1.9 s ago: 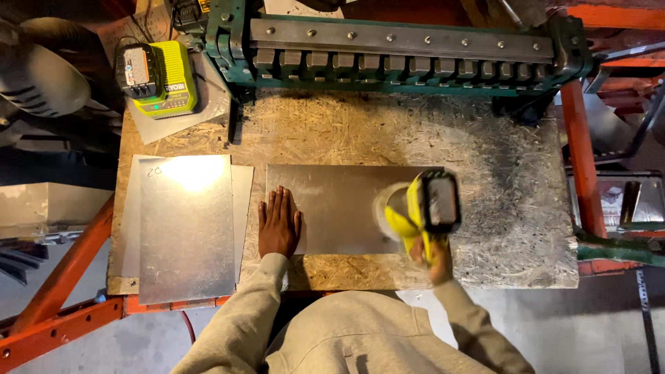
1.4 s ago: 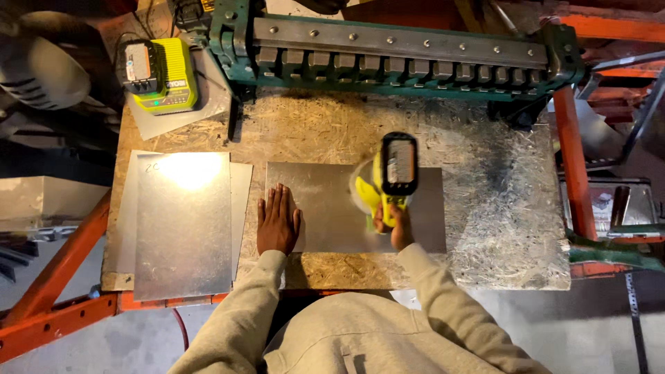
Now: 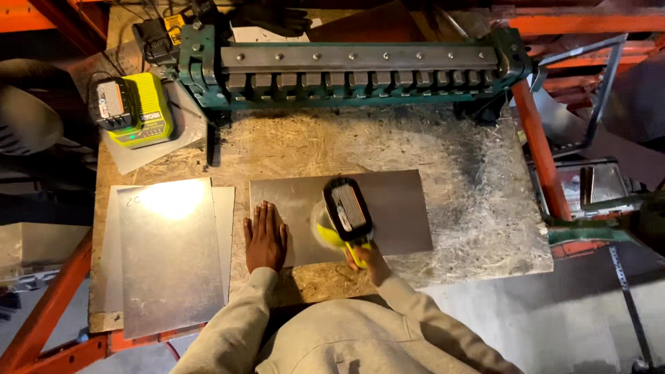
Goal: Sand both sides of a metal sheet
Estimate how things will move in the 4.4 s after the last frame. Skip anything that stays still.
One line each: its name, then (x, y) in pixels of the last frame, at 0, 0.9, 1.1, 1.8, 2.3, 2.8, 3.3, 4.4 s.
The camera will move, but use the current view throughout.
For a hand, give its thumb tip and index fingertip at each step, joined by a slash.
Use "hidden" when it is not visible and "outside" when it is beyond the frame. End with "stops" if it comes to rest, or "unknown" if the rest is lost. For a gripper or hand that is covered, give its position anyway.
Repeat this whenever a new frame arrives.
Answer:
yellow-green cordless orbital sander: (342, 218) (352, 224) (363, 231) (335, 198) (373, 201) (327, 206) (337, 206) (295, 211)
dull gray rectangular metal sheet: (341, 218) (341, 216) (340, 218) (341, 220) (339, 222) (341, 225) (338, 230) (330, 232)
left hand: (285, 226)/(272, 204) (285, 224)/(272, 202) (284, 225)/(271, 203) (281, 226)/(272, 203) (275, 232)/(272, 206) (269, 231)/(272, 211) (265, 234)/(270, 214) (245, 236)/(254, 227)
right hand: (353, 246)/(346, 250) (358, 257)/(349, 258) (377, 261)/(367, 268) (341, 221)/(335, 234) (379, 225)/(365, 234) (335, 230)/(328, 237) (338, 231)/(329, 244) (304, 235)/(296, 249)

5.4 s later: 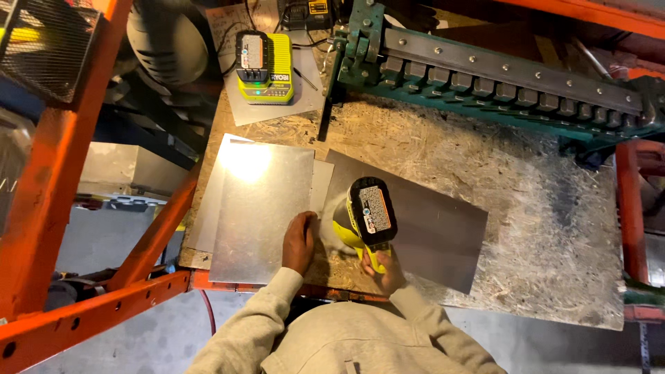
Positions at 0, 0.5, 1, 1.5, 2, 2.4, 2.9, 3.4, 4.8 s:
yellow-green cordless orbital sander: (365, 218) (412, 210) (429, 206) (383, 183) (374, 202) (353, 222) (364, 236) (404, 230) (347, 235)
dull gray rectangular metal sheet: (403, 220) (403, 226) (408, 225) (421, 222) (415, 225) (410, 222) (402, 229) (398, 233) (410, 230)
left hand: (307, 226)/(314, 214) (336, 244)/(346, 233) (354, 252)/(365, 238) (377, 263)/(386, 247) (361, 284)/(369, 269) (377, 290)/(381, 283) (308, 259)/(320, 237) (320, 264)/(334, 233) (354, 187)/(364, 193)
right hand: (373, 253)/(367, 250) (422, 238)/(406, 243) (434, 232)/(418, 240) (388, 209)/(376, 219) (379, 229)/(370, 239) (366, 254)/(361, 255) (387, 279)/(384, 276) (419, 259)/(407, 264) (356, 265)/(356, 255)

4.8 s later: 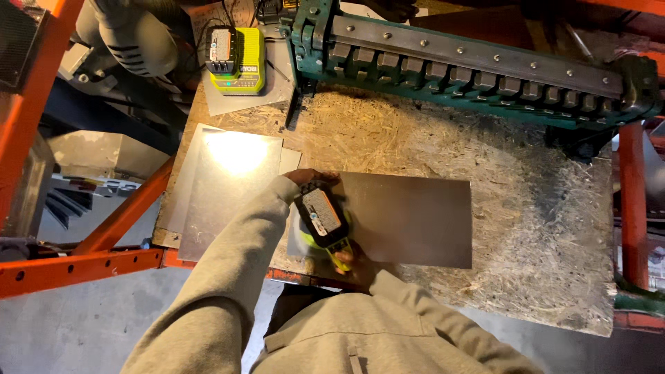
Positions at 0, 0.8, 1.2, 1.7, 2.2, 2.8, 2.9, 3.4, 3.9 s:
yellow-green cordless orbital sander: (322, 222) (370, 233) (404, 232) (388, 230) (450, 233) (479, 213) (470, 203) (369, 178) (351, 176)
dull gray rectangular metal sheet: (382, 218) (383, 216) (385, 214) (381, 214) (381, 217) (388, 209) (390, 209) (389, 202) (386, 200)
left hand: (326, 174)/(337, 180) (321, 188)/(339, 179) (324, 195)/(345, 175) (323, 204)/(346, 175) (327, 208)/(349, 179) (327, 249)/(337, 236) (329, 249)/(338, 236) (331, 249)/(339, 237) (324, 248)/(334, 236)
right hand: (328, 252)/(332, 243) (388, 254)/(370, 259) (409, 265)/(394, 271) (414, 255)/(385, 266) (462, 268)/(447, 264) (474, 223)/(450, 229) (461, 215)/(442, 222) (362, 202)/(356, 211) (374, 193)/(369, 208)

